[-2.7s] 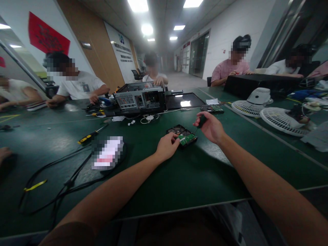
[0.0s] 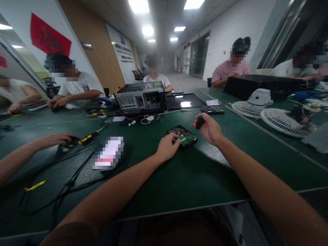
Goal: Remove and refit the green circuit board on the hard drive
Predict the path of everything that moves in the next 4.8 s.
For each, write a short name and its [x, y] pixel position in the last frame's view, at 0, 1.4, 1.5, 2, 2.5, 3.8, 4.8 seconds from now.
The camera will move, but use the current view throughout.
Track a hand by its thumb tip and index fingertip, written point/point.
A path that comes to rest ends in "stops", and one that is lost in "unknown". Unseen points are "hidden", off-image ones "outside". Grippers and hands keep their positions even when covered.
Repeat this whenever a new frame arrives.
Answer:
right hand: [203, 113]/[199, 117] [193, 123]/[196, 111] [196, 122]/[197, 111] [196, 122]/[199, 110] [195, 122]/[197, 113] [197, 121]/[200, 113] [195, 123]/[197, 113]

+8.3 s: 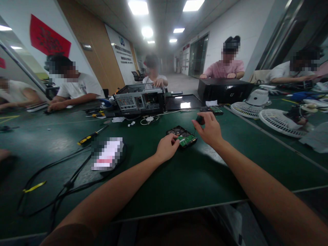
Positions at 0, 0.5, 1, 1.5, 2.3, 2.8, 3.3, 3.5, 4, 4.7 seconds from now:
left hand: [179, 140]/[178, 138] [179, 141]/[178, 138] [179, 140]/[178, 138] [179, 140]/[179, 138] [186, 147]/[178, 137] stops

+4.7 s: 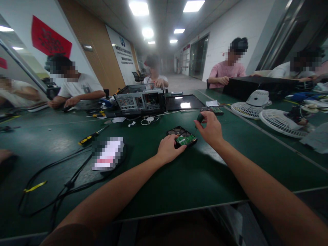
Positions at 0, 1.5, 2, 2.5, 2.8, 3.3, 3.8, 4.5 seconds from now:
dark green-handled screwdriver: [200, 119] [199, 119] [199, 119] [198, 118] [201, 117] [216, 127] [222, 126] [222, 124]
left hand: [185, 145]/[179, 138] [185, 146]/[179, 138] [185, 145]/[179, 138] [183, 143]/[179, 137] [183, 142]/[178, 136] [183, 142]/[178, 136] [182, 141]/[178, 137] [180, 139]/[178, 136]
right hand: [196, 121]/[200, 114] [198, 121]/[199, 112] [196, 121]/[199, 114] [196, 123]/[200, 112] [198, 121]/[202, 109] [213, 126]/[215, 124] [219, 124]/[222, 124] [218, 123]/[219, 122]

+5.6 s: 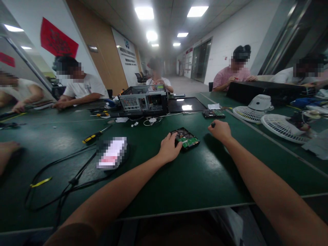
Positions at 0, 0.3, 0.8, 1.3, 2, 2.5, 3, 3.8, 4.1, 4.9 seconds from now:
hard drive with green circuit board: [185, 139] [186, 139] [190, 140] [191, 140] stops
dark green-handled screwdriver: [215, 126] [203, 128] [193, 133] [189, 137] [189, 138] [189, 137] [197, 126] [201, 121] [198, 122] [195, 123]
left hand: [182, 141]/[177, 133] [186, 144]/[180, 134] [188, 151]/[187, 142] stops
right hand: [211, 126]/[213, 126] [198, 129]/[198, 129] [190, 135]/[188, 134] [189, 138]/[185, 137] [189, 138]/[184, 138] [189, 138]/[184, 138] [194, 127]/[192, 124] [194, 119]/[196, 119] [192, 121]/[194, 120] [190, 124]/[191, 121]

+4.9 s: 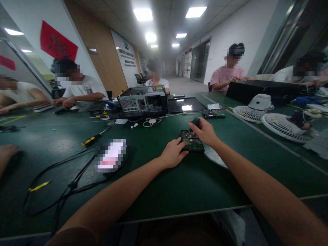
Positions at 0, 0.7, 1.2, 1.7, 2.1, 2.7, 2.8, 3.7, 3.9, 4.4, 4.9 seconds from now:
right hand: [189, 124]/[191, 122] [196, 118]/[190, 119] [193, 121]/[192, 123] [197, 117]/[189, 120] [194, 119]/[191, 122] [194, 120]/[190, 121] [194, 120]/[190, 122] [194, 119]/[188, 121] [192, 121]/[190, 124] [195, 118]/[190, 123] [194, 119]/[189, 125]

